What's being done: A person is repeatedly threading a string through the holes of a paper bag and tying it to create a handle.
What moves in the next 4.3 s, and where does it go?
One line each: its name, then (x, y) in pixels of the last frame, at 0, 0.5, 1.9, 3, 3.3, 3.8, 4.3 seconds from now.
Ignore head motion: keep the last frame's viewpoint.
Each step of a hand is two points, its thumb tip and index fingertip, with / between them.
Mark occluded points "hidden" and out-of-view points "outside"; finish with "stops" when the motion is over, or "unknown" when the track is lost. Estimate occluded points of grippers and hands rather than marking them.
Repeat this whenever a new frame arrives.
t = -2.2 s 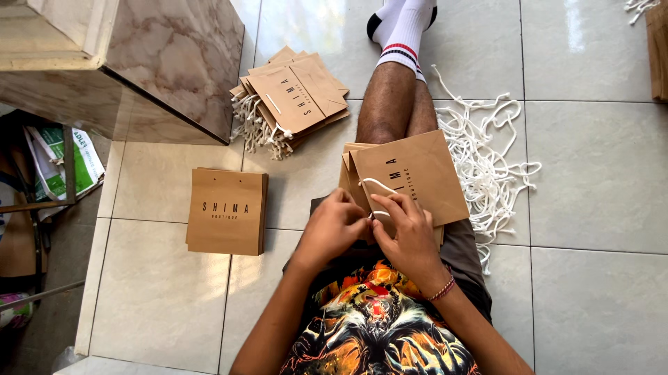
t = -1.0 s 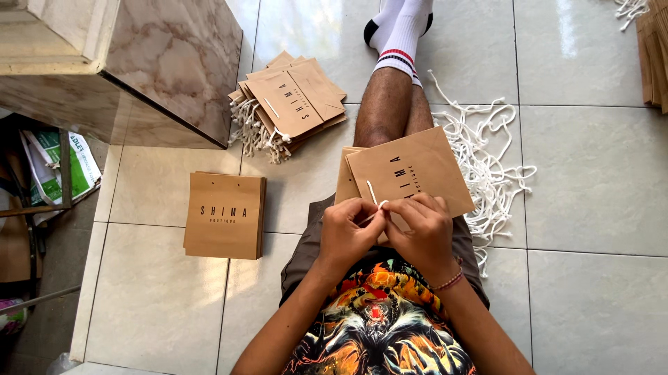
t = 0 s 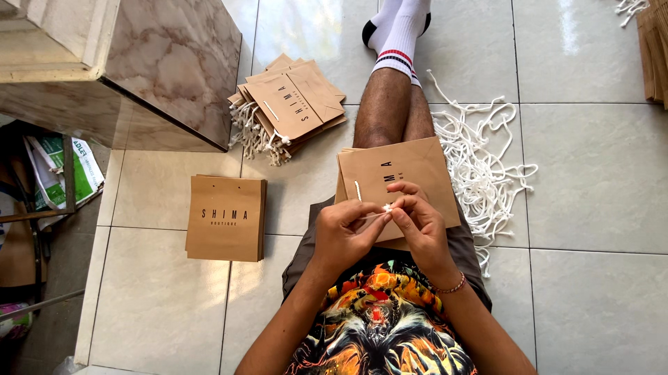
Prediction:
brown SHIMA paper bag: (399, 187) (397, 192) (396, 202) stops
white handle string: (384, 207) (358, 198) (336, 188) stops
white handle string: hidden hidden (405, 214) (425, 208) (423, 207) stops
left hand: (387, 215)/(384, 210) (357, 215)/(345, 201) (410, 240)/(409, 201) (387, 228)/(389, 220) (374, 223)/(372, 208) (358, 220)/(352, 207) (346, 204)/(344, 197)
right hand: (396, 209)/(392, 211) (444, 184)/(454, 172) (412, 214)/(405, 208) (384, 236)/(384, 216) (376, 224)/(375, 211) (362, 217)/(359, 216) (359, 194)/(361, 193)

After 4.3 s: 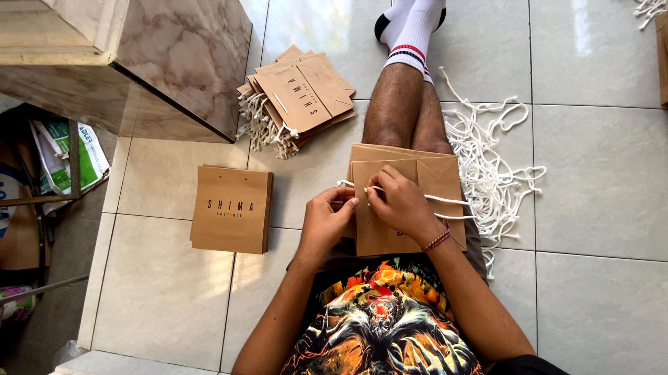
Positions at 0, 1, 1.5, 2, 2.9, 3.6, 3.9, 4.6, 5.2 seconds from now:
brown SHIMA paper bag: (407, 203) (418, 202) (418, 201) (421, 203) (418, 205) (409, 204) (404, 201) (416, 192) (416, 192)
white handle string: (433, 202) (434, 206) (418, 203) (410, 207) (405, 207) (410, 206) (449, 198) (396, 202) (400, 212)
left hand: (356, 200)/(354, 192) (367, 199)/(363, 199) (366, 193)/(373, 185) (380, 193)/(377, 185) (390, 200)/(389, 197) (376, 211)/(375, 196) (357, 201)/(343, 173) (395, 216)/(394, 205) (382, 216)/(376, 197)
right hand: (370, 190)/(373, 189) (375, 206)/(368, 190) (380, 202)/(375, 172) (399, 199)/(391, 206) (393, 195)/(391, 191) (375, 216)/(372, 207) (511, 210)/(510, 201) (390, 215)/(392, 204) (389, 220)/(389, 218)

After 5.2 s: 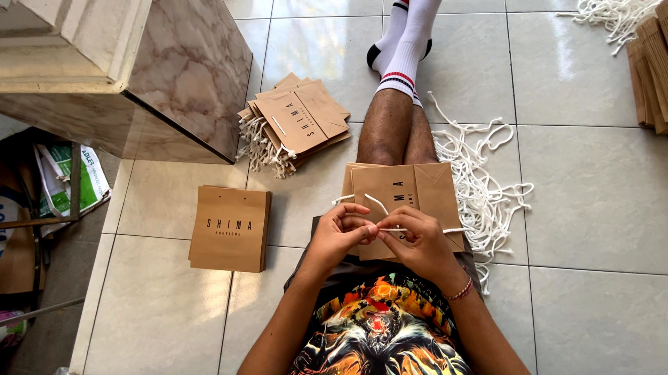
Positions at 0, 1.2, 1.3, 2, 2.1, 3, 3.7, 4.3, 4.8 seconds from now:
brown SHIMA paper bag: (406, 206) (410, 201) (411, 202) (409, 196) (409, 195) (407, 188) (405, 188) (406, 190) (397, 196)
white handle string: (390, 225) (385, 205) (384, 205) (381, 204) (381, 204) (376, 211) (383, 212) (386, 210) (387, 215)
left hand: (374, 229)/(369, 212) (366, 226)/(365, 219) (368, 226)/(366, 219) (372, 228)/(371, 227) (374, 226)/(369, 225) (381, 225)/(381, 211) (387, 217)/(384, 219) (391, 221)/(389, 214) (390, 226)/(387, 218)
right hand: (380, 233)/(380, 231) (379, 223)/(382, 222) (378, 223)/(379, 222) (380, 228)/(373, 226) (382, 226)/(373, 223) (382, 229)/(381, 218) (390, 216)/(386, 217) (396, 211)/(392, 213) (399, 215)/(396, 220)

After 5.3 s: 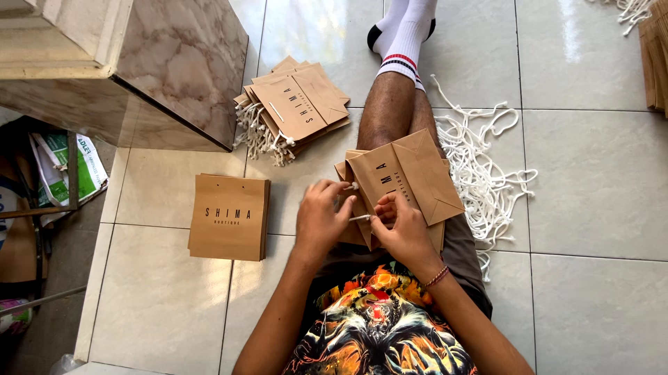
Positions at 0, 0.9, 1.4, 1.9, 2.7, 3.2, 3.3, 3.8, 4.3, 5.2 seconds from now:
brown SHIMA paper bag: (405, 185) (410, 194) (413, 197) (405, 196) (297, 103) stops
brown SHIMA paper bag: hidden hidden hidden hidden (390, 204) (393, 209) (392, 209) (401, 215) stops
white handle string: (361, 216) (355, 209) (363, 211) (367, 193) (270, 109) stops
white handle string: hidden hidden hidden hidden (476, 203) (479, 190) (482, 188) (486, 197) (416, 203) (418, 225)
left hand: (353, 199)/(350, 186) (328, 178)/(329, 180) (362, 222)/(358, 215) (368, 226)/(361, 192) (356, 202)/(333, 178) (353, 205)/(346, 185) (353, 209)/(343, 192) (360, 216)/(354, 203) (389, 219)/(388, 199) (380, 230)/(368, 207)
right hand: (372, 220)/(379, 208) (381, 221)/(370, 216) (371, 226)/(372, 223) (383, 245)/(374, 237) (475, 209)/(477, 207) (480, 183)/(479, 173) (485, 180)/(489, 167) (476, 193)/(485, 180) (404, 215)/(403, 206) (384, 233)/(384, 228)

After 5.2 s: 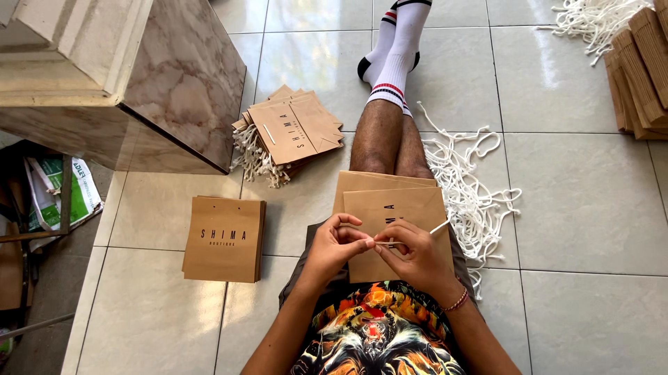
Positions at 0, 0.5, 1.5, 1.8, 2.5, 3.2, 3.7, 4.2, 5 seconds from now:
white handle string: (409, 240) (406, 238) (420, 227) (420, 231) (422, 231) (367, 217) (371, 223) stops
left hand: (373, 245)/(362, 224) (366, 242)/(358, 225) (349, 216)/(345, 205) (356, 222)/(357, 217) (357, 228)/(354, 217) (351, 219)/(362, 217) (364, 220)/(364, 212) (374, 220)/(371, 224) (378, 228)/(377, 224)
right hand: (377, 247)/(376, 242) (372, 239)/(370, 241) (359, 223)/(357, 223) (365, 226)/(358, 218) (368, 226)/(360, 217) (363, 228)/(360, 201) (382, 228)/(372, 230) (375, 222)/(375, 223) (385, 220)/(381, 224)

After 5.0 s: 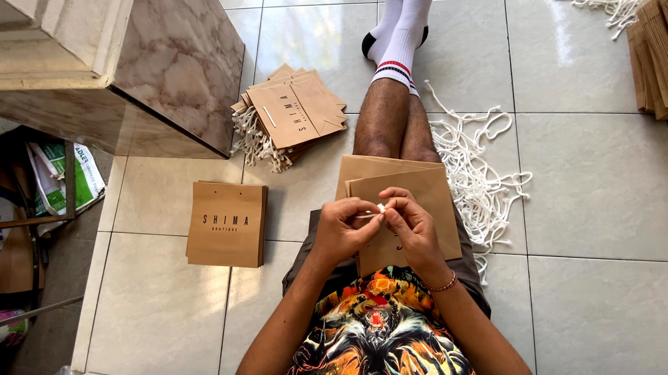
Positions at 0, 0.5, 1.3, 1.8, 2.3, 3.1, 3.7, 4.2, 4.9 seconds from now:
brown SHIMA paper bag: (404, 219) (392, 216) (397, 206) (398, 204) (398, 204) (402, 200) (402, 199) (402, 197) (396, 187)
white handle string: (379, 209) (363, 208) (385, 211) (383, 211) (374, 217) (367, 206) (369, 205) (370, 205) (365, 202)
left hand: (383, 218)/(381, 214) (367, 211)/(367, 199) (350, 206)/(348, 191) (379, 219)/(378, 210) (364, 224)/(354, 208) (355, 226)/(354, 217) (360, 227)/(361, 224) stops
right hand: (390, 209)/(385, 213) (365, 222)/(368, 215) (397, 213)/(391, 204) (390, 214)/(385, 202) (369, 226)/(370, 223) (366, 225)/(367, 223) (371, 231)/(364, 224) (373, 230)/(366, 223) (372, 229)/(363, 215)

